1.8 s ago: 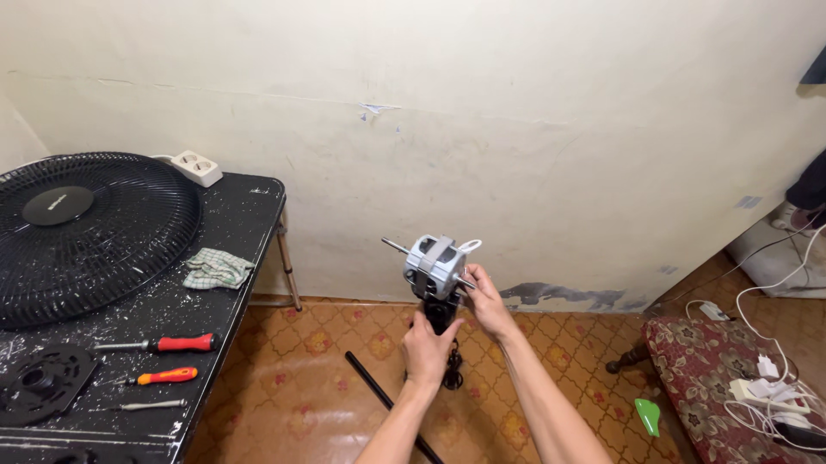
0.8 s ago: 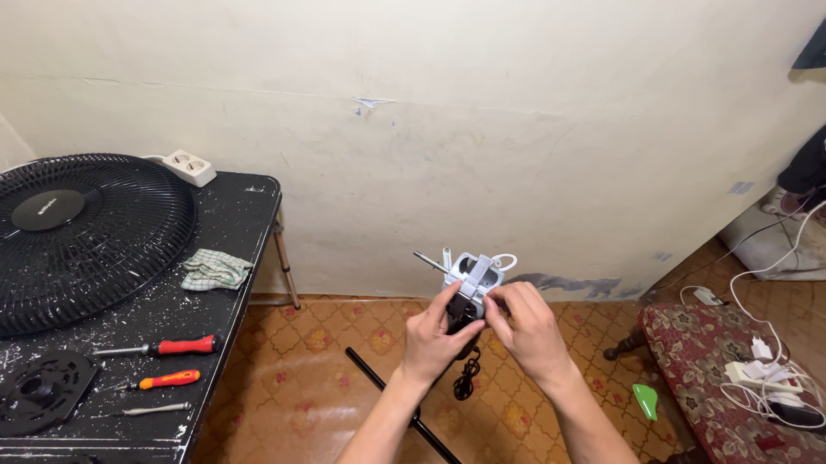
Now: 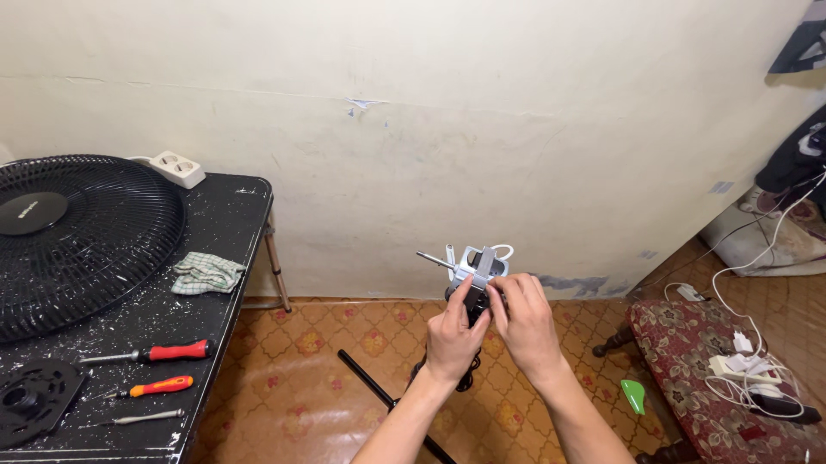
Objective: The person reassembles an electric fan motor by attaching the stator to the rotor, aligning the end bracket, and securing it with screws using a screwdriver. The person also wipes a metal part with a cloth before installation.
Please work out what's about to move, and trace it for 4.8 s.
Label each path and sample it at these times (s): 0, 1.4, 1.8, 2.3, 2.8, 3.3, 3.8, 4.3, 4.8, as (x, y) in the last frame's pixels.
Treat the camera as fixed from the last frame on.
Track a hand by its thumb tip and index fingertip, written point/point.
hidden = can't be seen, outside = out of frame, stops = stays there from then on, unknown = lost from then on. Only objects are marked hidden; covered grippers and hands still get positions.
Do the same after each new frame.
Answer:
small silver nut: hidden (417, 301) (420, 297) (411, 296) (403, 294) (394, 293) (300, 327) (195, 366) (78, 409)
left hand: (488, 310)/(466, 274) (373, 268)/(412, 242) (367, 265)/(413, 231) (361, 273)/(416, 233) (356, 277)/(398, 250) (384, 292)/(393, 293) (384, 312)/(392, 317) (226, 335)/(241, 333) (50, 422)/(55, 414)
right hand: (490, 292)/(494, 282) (492, 296)/(480, 273) (487, 307)/(474, 269) (433, 324)/(418, 303) (395, 318)/(394, 302) (397, 299)/(392, 288) (390, 322)/(386, 308) (287, 325)/(282, 309) (186, 386)/(169, 372)

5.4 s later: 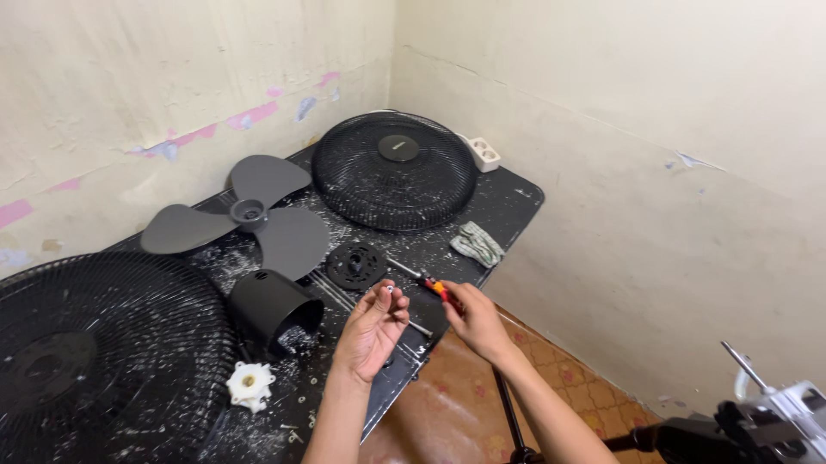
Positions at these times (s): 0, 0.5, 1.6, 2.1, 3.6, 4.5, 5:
silver fan motor on black stand: (794, 420) (794, 420) (794, 420) (794, 420) (803, 425) (809, 421) (813, 412)
orange and red screwdriver: (441, 291) (626, 345) outside outside outside outside outside
small silver nut: (388, 289) (548, 311) (684, 366) (723, 390) hidden hidden hidden
left hand: (381, 291)/(390, 285) (540, 311)/(548, 313) (678, 365)/(683, 365) (719, 390)/(719, 388) (740, 406)/(735, 400) (767, 440)/(754, 409) (776, 433)/(764, 402)
right hand: (446, 305)/(444, 283) (617, 368)/(616, 336) outside outside outside outside outside

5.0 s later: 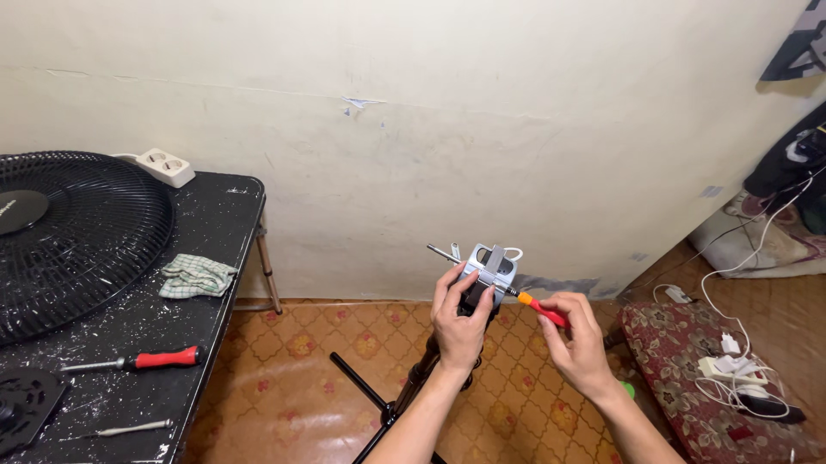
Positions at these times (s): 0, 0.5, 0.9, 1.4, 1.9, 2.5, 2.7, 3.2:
right hand: (541, 319)/(546, 302) (538, 321)/(543, 299) (535, 322)/(541, 302) (543, 325)/(543, 303) (540, 329)/(538, 315) (547, 323)/(552, 302) (549, 331)/(554, 312) (560, 327)/(567, 284)

